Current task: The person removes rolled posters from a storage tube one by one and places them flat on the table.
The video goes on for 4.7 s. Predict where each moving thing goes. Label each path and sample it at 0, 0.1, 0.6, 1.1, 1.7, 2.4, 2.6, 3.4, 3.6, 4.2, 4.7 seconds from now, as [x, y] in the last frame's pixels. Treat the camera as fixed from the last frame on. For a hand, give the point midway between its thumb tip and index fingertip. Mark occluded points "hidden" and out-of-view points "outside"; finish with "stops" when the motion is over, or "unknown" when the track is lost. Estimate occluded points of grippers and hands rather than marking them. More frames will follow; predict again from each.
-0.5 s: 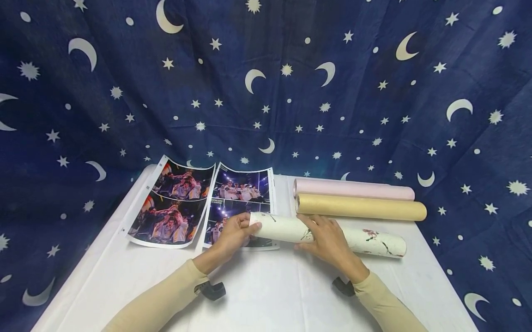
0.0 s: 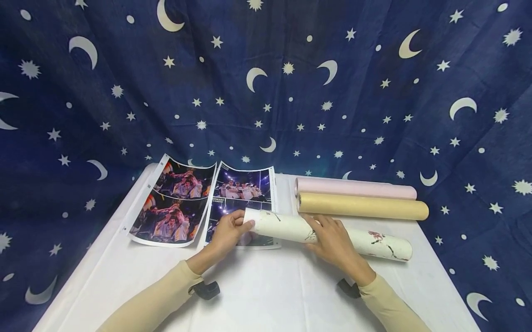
white floral-patterned storage tube: [335, 235] [337, 235] [344, 234] [351, 234] [359, 233] [366, 231] [368, 232] [377, 234] [379, 237] [371, 226] [368, 215]
World Champions poster with white back: [251, 219] [251, 220] [251, 219] [250, 217] [248, 213] [245, 208] [245, 208] [234, 200] [229, 194] [223, 190] [225, 191]
yellow storage tube: [363, 207] [363, 207] [363, 207] [363, 207] [363, 207] [363, 207] [363, 207] [363, 207] [363, 207] [363, 207] [360, 196]
left hand: [256, 221] [254, 221] [246, 221] [238, 216] [225, 210] [205, 200] [202, 199] [180, 195] [173, 192] stops
right hand: [305, 231] [307, 231] [312, 231] [319, 230] [327, 229] [336, 227] [339, 227] [349, 227] [348, 229] [345, 224] [342, 214]

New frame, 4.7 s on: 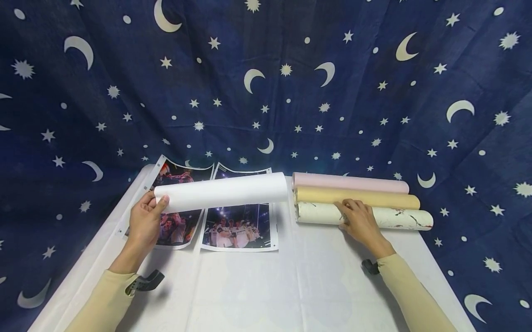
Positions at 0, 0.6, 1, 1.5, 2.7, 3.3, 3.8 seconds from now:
World Champions poster with white back: [222, 193] [222, 194] [254, 217] [276, 239] [278, 245] [279, 225] [275, 205]
left hand: [167, 194] [167, 196] [199, 200] [225, 202] [228, 207] [219, 190] [250, 215]
right hand: [339, 215] [336, 206] [326, 205] [308, 226] [298, 244] [298, 228] [292, 217]

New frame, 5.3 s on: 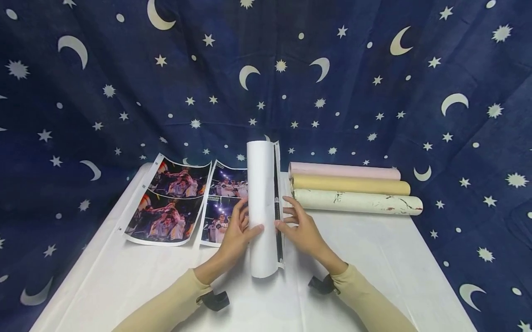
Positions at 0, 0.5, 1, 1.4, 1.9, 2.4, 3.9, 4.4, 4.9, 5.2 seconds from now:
World Champions poster with white back: [264, 208] [265, 201] [265, 198] [265, 199] [265, 205] [268, 209] [268, 213] [248, 183] [242, 175] [253, 182]
left hand: [256, 212] [251, 206] [247, 208] [238, 204] [231, 205] [229, 199] [231, 207] [213, 194] [210, 191] [219, 197]
right hand: [281, 210] [287, 207] [291, 205] [301, 204] [303, 210] [310, 208] [309, 209] [322, 199] [291, 213] [294, 207]

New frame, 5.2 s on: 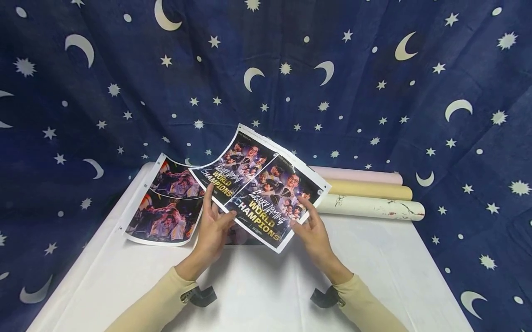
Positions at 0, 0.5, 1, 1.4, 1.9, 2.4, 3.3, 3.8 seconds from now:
World Champions poster with white back: [256, 184] [270, 195] [277, 216] [282, 222] [296, 225] [312, 233] [333, 234] [340, 236]
left hand: [222, 198] [201, 194] [225, 203] [232, 208] [245, 218] [265, 227] [292, 232] [301, 236]
right hand: [297, 210] [319, 211] [330, 221] [339, 223] [348, 228] [360, 237] [380, 238] [385, 240]

